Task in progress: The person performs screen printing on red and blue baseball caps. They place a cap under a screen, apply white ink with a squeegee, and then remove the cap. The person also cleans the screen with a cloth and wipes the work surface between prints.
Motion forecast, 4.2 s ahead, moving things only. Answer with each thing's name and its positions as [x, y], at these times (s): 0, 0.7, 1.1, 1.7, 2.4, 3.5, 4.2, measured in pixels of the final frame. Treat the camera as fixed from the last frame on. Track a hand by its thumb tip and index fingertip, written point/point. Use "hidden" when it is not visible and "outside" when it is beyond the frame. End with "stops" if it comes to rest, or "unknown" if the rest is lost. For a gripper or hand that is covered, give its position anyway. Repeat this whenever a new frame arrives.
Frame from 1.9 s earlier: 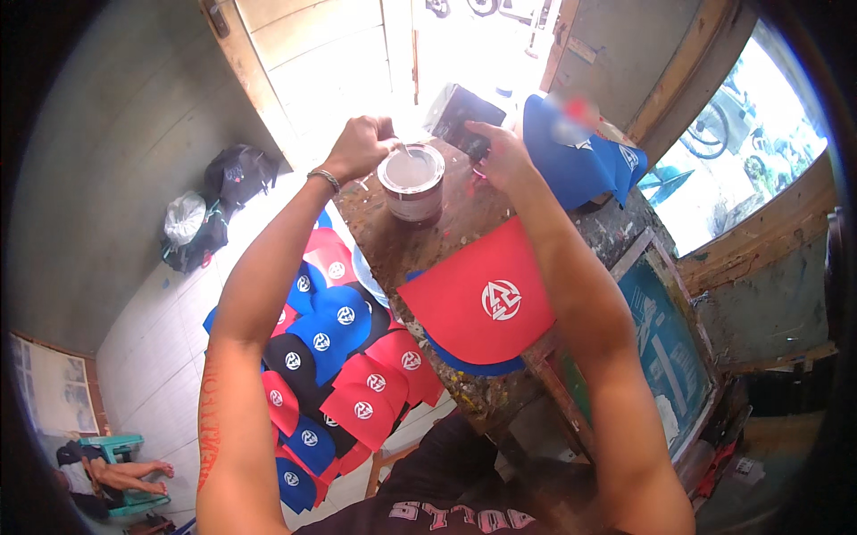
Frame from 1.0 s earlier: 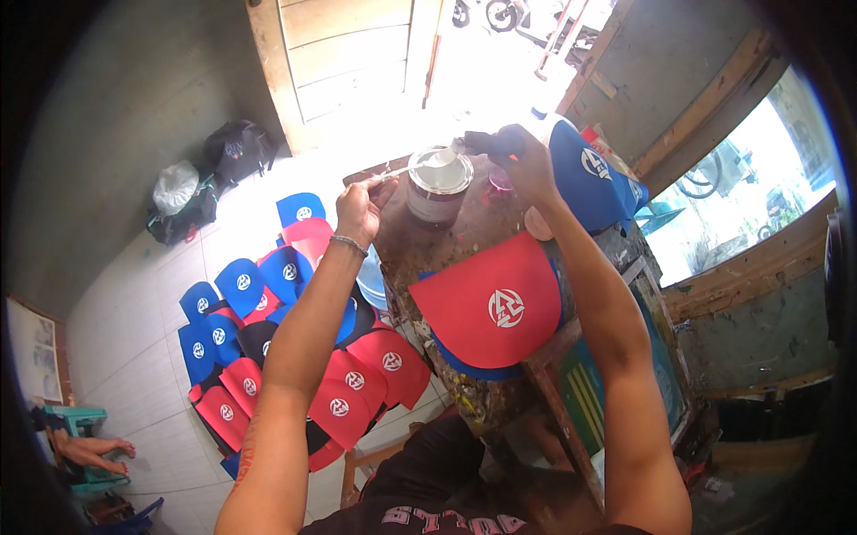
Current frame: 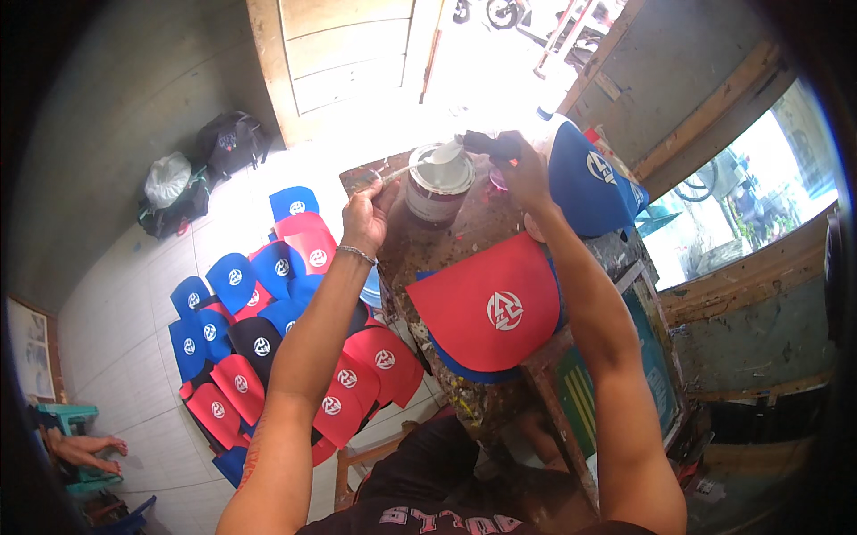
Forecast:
right hand: [493, 160]/[499, 144] [499, 157]/[510, 140] [498, 154]/[501, 138] [496, 154]/[498, 140] [498, 160]/[495, 143] [498, 152]/[501, 135] [513, 156]/[509, 145]

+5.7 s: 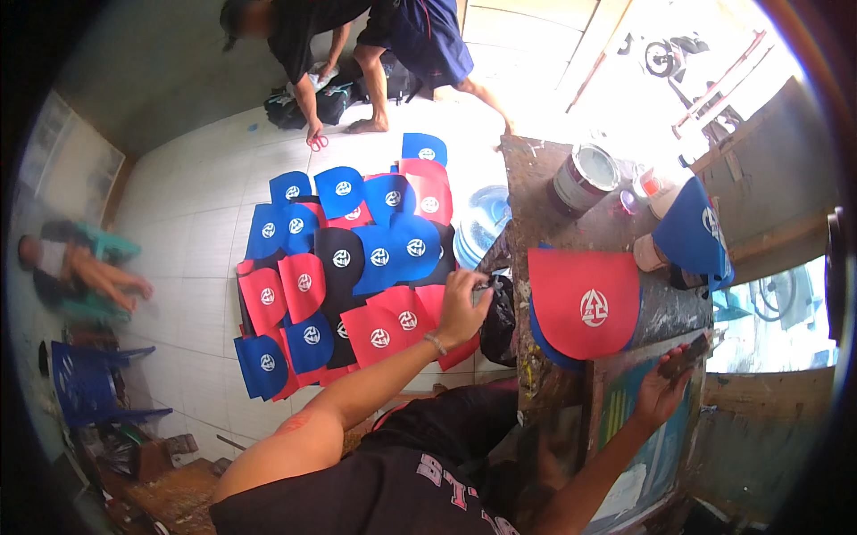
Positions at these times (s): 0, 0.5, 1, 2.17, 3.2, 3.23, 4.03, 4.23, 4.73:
small wooden squeegee: [686, 356] [628, 476] outside hidden outside stops
ink-smeared clear tape: hidden [616, 517] [616, 517] [616, 517] [610, 498] [610, 497] [611, 502] [612, 504] [624, 509]
left hand: [489, 290]/[483, 280] [518, 328]/[517, 314] [593, 417]/[593, 404] [639, 433]/[647, 431] [614, 459]/[613, 457] [615, 459]/[613, 457] [586, 491]/[587, 490] [590, 497]/[590, 491] [604, 494]/[609, 482]
right hand: [688, 372]/[685, 345] [601, 494]/[618, 484] outside outside [615, 502]/[615, 499] [614, 502]/[614, 499] [608, 513]/[607, 510] [596, 519]/[597, 515] [599, 499]/[596, 498]

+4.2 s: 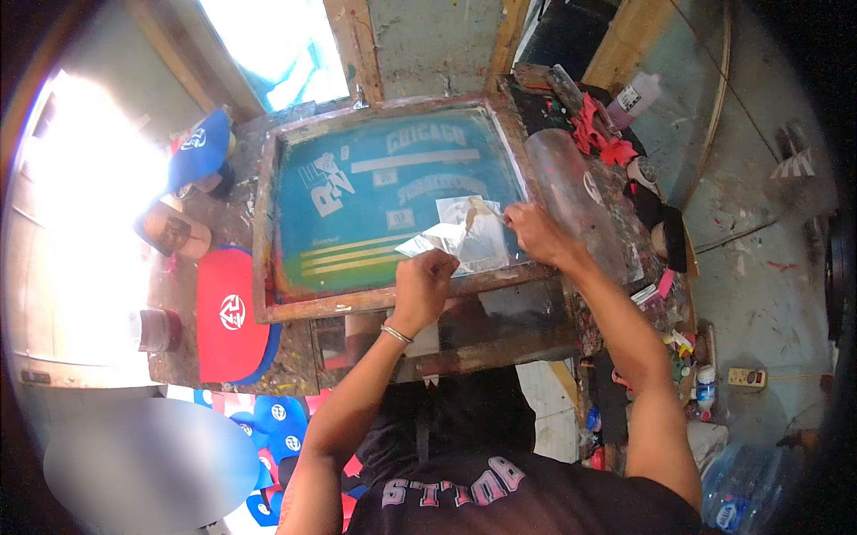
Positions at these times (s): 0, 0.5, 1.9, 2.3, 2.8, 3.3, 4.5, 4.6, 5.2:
ink-smeared clear tape: [458, 237] [451, 230] [440, 226] [438, 219] [535, 207] [558, 77] [538, 115] stops
left hand: [455, 266]/[450, 265] [446, 250]/[432, 243] [403, 311]/[375, 276] [399, 311]/[371, 276] [394, 315]/[366, 280] [391, 316]/[364, 284] [385, 333]/[360, 294] [381, 330]/[358, 295] [389, 320]/[364, 295]
right hand: [515, 223]/[509, 222] [460, 250]/[463, 250] [466, 231]/[477, 225] [468, 207]/[473, 203] [573, 187]/[576, 186] [651, 50]/[650, 50] [557, 125]/[555, 120] [560, 117]/[559, 107] [563, 228]/[580, 193]

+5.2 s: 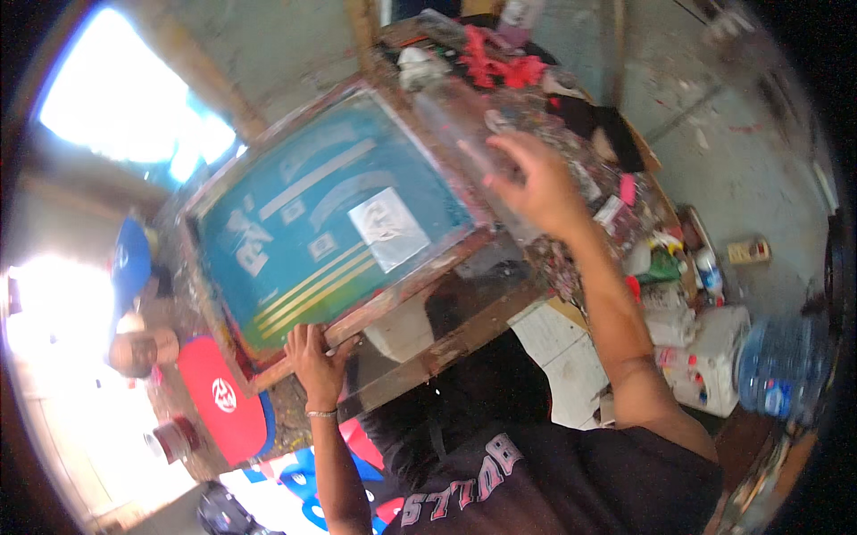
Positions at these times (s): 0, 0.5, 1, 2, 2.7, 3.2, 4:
red cleaning cloth: [522, 71] [522, 71] [522, 71] [559, 60] [573, 122] [435, 341] [392, 401]
left hand: [358, 341]/[324, 328] [348, 331]/[318, 328] [342, 336]/[308, 333] [347, 348]/[314, 347] [426, 236]/[441, 205] [425, 344]/[430, 322] [378, 391]/[389, 378]
right hand: [492, 184]/[498, 138] [576, 216]/[585, 198] [630, 242]/[636, 232] [581, 48]/[570, 47] [594, 120]/[573, 66] [435, 348]/[422, 328] [392, 402]/[365, 382]

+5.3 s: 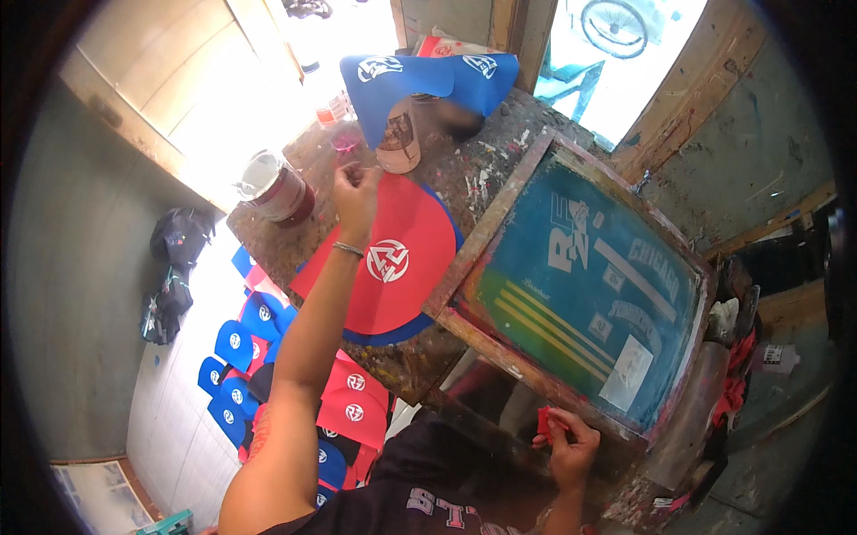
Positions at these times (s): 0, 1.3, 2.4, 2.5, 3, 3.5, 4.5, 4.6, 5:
red cleaning cloth: [545, 424] [543, 437] [558, 430] [560, 431] [641, 356] [630, 376] [622, 381] [624, 381] [659, 371]
blue cap panel with white logo: [391, 83] [351, 239] stops
translucent plastic solvent bottle: [399, 136] [399, 136] [384, 119] [379, 118] [538, 249] [618, 367] [632, 361] [633, 360] [626, 346]
left hand: [370, 166]/[367, 171] [308, 288]/[309, 293] [404, 118]/[367, 107] [395, 113]/[365, 106] [495, 262]/[485, 190] [571, 365]/[631, 327] [582, 347]/[641, 327] [583, 348]/[642, 327] [592, 362]/[638, 305]
right hand: [551, 420]/[549, 412] [549, 436]/[548, 425] [560, 440]/[562, 418] [567, 439]/[568, 418] [646, 364]/[654, 341] [633, 379]/[641, 359] [629, 385]/[632, 365] [631, 386]/[634, 366] [664, 380]/[666, 358]

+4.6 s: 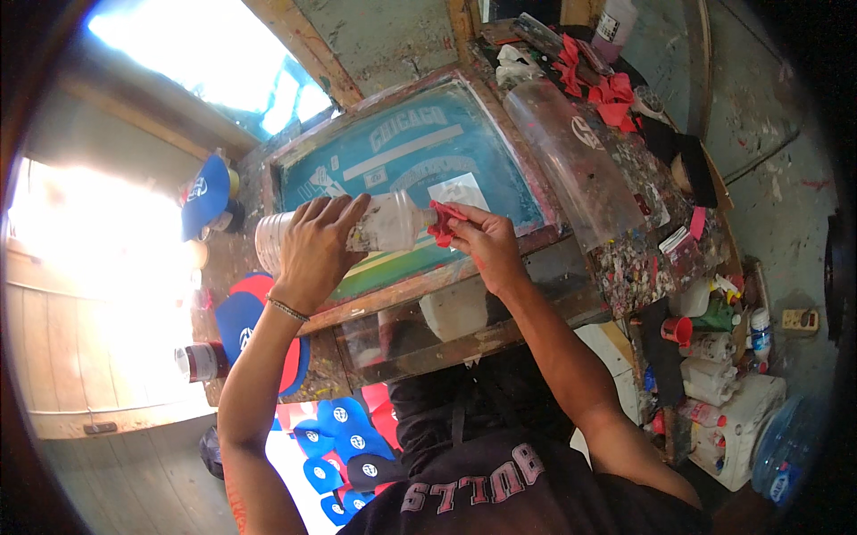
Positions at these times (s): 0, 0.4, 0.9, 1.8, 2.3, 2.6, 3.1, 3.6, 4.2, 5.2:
red cleaning cloth: [445, 223] [449, 184] [496, 188] [461, 190] [488, 237] [477, 237] [452, 188] [439, 189] [437, 219] [476, 240]
translucent plastic solvent bottle: [351, 229] [353, 224] [219, 245] [223, 240] stops
wood-framed printing screen: [404, 185] [404, 185] [404, 185] [404, 185] [404, 185] [404, 185] [404, 185] [404, 185] [403, 209] [403, 213]
left hand: [360, 254]/[364, 195] [380, 252]/[347, 189] [229, 236]/[207, 240] [416, 306]/[399, 285] [414, 312]/[399, 289] [413, 314]/[399, 290] [416, 311]/[400, 286] [416, 312]/[401, 290] [415, 310]/[400, 285] [412, 316]/[396, 293]
right hand: [450, 219]/[441, 205] [457, 183]/[445, 169] [505, 184]/[495, 173] [466, 197]/[460, 193] [496, 230]/[489, 235] [484, 239]/[484, 243] [459, 196]/[456, 196] [450, 193]/[445, 193] [452, 222]/[446, 227] [507, 232]/[498, 240]

